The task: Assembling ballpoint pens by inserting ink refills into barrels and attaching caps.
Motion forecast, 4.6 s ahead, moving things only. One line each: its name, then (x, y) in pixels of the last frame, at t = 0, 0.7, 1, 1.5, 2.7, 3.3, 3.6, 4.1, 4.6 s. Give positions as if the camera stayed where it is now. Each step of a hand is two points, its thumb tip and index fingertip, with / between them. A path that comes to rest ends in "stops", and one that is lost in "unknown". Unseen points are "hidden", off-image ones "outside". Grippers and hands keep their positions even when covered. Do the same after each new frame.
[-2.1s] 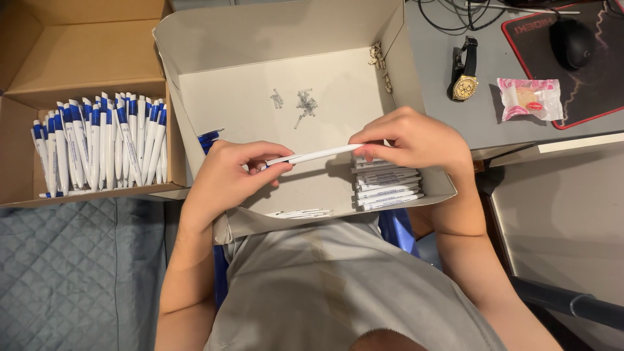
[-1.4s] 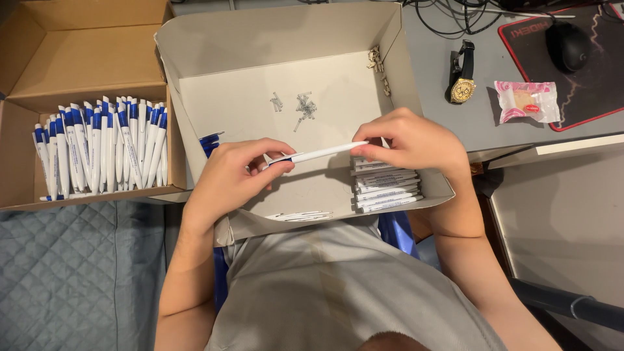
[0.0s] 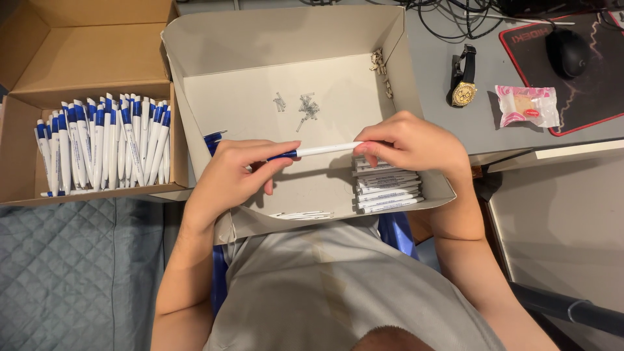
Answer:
left hand: (285, 162)/(299, 146) (287, 165)/(305, 149) (286, 161)/(300, 151) (286, 157)/(305, 143) (295, 161)/(309, 150) (298, 167)/(313, 148) (294, 163)/(306, 152) (291, 156)/(300, 159) (295, 163)/(303, 154)
right hand: (361, 142)/(365, 159) (357, 147)/(364, 165) (354, 144)/(364, 164) (353, 150)/(349, 157) (353, 151)/(352, 160) (351, 148)/(370, 169) (352, 149)/(372, 169) (356, 154)/(354, 160) (356, 149)/(366, 166)

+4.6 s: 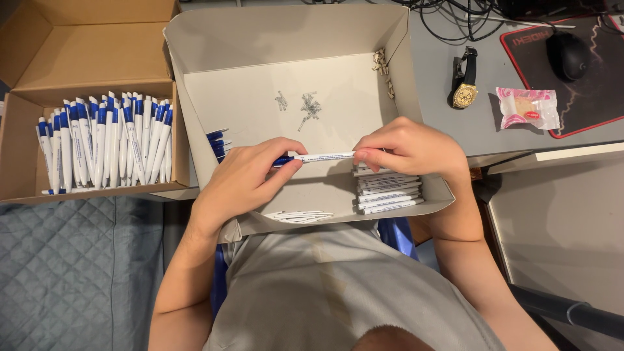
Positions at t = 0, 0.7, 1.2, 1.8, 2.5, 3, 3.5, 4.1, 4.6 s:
right hand: (358, 150)/(368, 167) (357, 165)/(356, 161) (357, 158)/(361, 165) (365, 140)/(374, 163) (364, 152)/(357, 142) (364, 152)/(359, 148) (363, 147)/(359, 153) (364, 145)/(361, 158) (360, 159)/(361, 154)

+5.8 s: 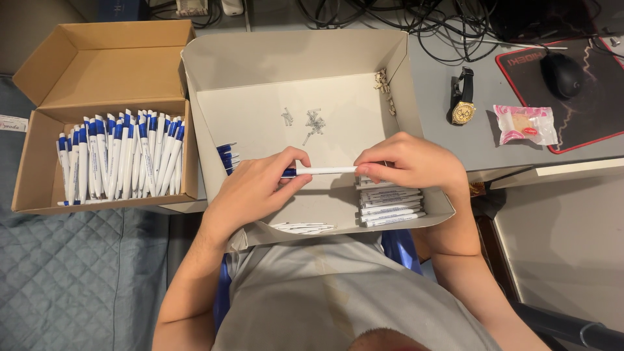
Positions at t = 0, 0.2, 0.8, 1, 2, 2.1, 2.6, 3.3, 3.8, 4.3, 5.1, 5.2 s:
white ballpoint pen with blue cap: (321, 171) (321, 170) (323, 172) (322, 172) (322, 168) (323, 167) (325, 163) (328, 159) (327, 161) stops
left hand: (306, 181)/(307, 167) (305, 180)/(305, 169) (304, 174)/(303, 173) (302, 171)/(304, 173) (301, 171)/(317, 157) (301, 171)/(317, 155) (291, 167)/(315, 147) (298, 175)/(314, 151) (293, 168)/(311, 149) (294, 171)/(308, 151) (297, 172)/(312, 154) (298, 173)/(313, 156)
right hand: (361, 164)/(367, 180) (361, 163)/(369, 180) (360, 176)/(362, 178) (361, 174)/(360, 179) (361, 162)/(376, 183) (363, 162)/(374, 183) (368, 157)/(370, 181) (370, 153)/(353, 150) (368, 153)/(353, 150) (368, 154)/(354, 154) (367, 152)/(373, 174) (368, 153)/(374, 176)

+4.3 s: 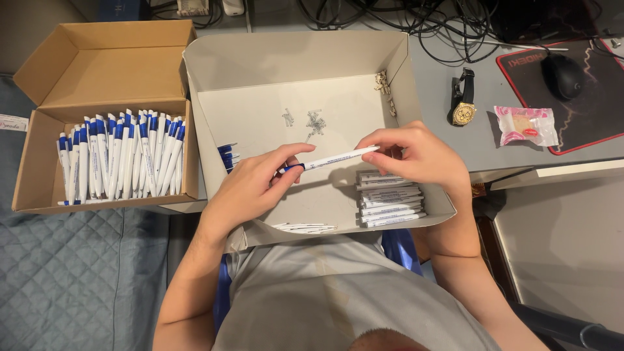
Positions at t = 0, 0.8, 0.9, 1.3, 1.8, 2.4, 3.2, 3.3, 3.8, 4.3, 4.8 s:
white ballpoint pen with blue cap: (330, 160) (327, 163) (327, 163) (329, 177) (331, 173) (330, 177) (39, 130) (46, 133) (81, 144) (92, 147) (100, 150)
left hand: (295, 170)/(309, 150) (298, 171)/(313, 153) (299, 172)/(314, 155) (304, 187)/(315, 176) (294, 181)/(303, 173) (297, 185)/(304, 173) (35, 128)/(28, 98) (45, 138)/(22, 102) (82, 140)/(84, 134) (96, 146)/(99, 133) (162, 146)/(158, 136)
right hand: (369, 154)/(355, 154) (368, 151)/(374, 173) (369, 152)/(375, 175) (373, 162)/(381, 185) (374, 172)/(371, 177) (367, 173)/(391, 183) (396, 233)/(373, 215) (396, 232)/(376, 224) (406, 247)/(380, 229) (375, 178)/(379, 176) (373, 166)/(374, 170)

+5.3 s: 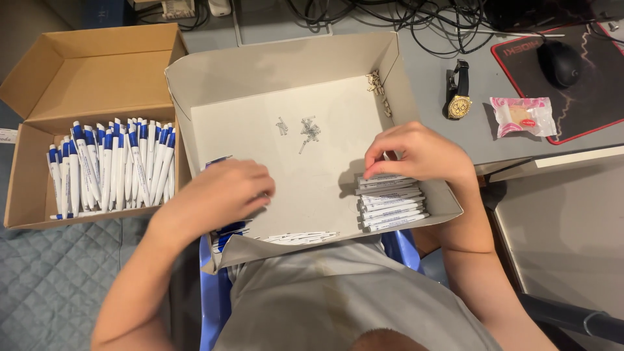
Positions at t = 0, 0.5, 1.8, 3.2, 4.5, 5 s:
thin white ink refill: hidden hidden (306, 217) (369, 181) (382, 169) (384, 172)
left hand: (262, 203)/(263, 201) (267, 240)/(263, 230) (276, 213)/(272, 212) (287, 167)/(298, 157) (286, 161)/(280, 157) (281, 153)/(280, 145)
right hand: (364, 172)/(369, 170) (364, 174)/(382, 180) (365, 163)/(366, 171) (367, 158)/(376, 169) (369, 160)/(381, 161) (367, 161)/(380, 164)

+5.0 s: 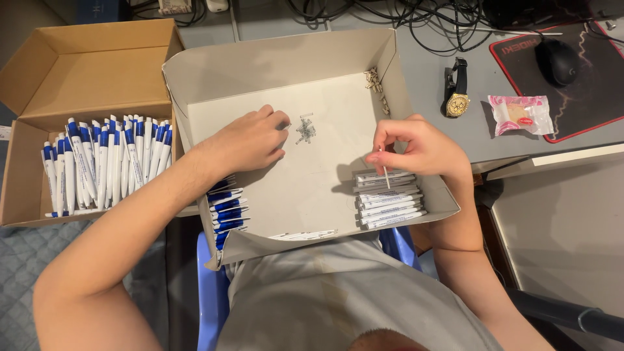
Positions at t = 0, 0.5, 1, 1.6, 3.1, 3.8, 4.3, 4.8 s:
thin white ink refill: (384, 169) (384, 169) (385, 169) hidden (385, 156) stops
left hand: (280, 150)/(279, 141) (283, 150)/(284, 141) (279, 153)/(283, 146) (281, 153)/(279, 152) (332, 145)/(338, 160) (330, 147)/(337, 162) (329, 147)/(337, 162) (328, 140)/(334, 156)
right hand: (367, 158)/(380, 160) (367, 158)/(380, 162) (368, 158)/(381, 162) (367, 147)/(375, 164) (369, 160)/(366, 168) (369, 162)/(365, 171) (368, 160)/(368, 170) (370, 157)/(361, 166)

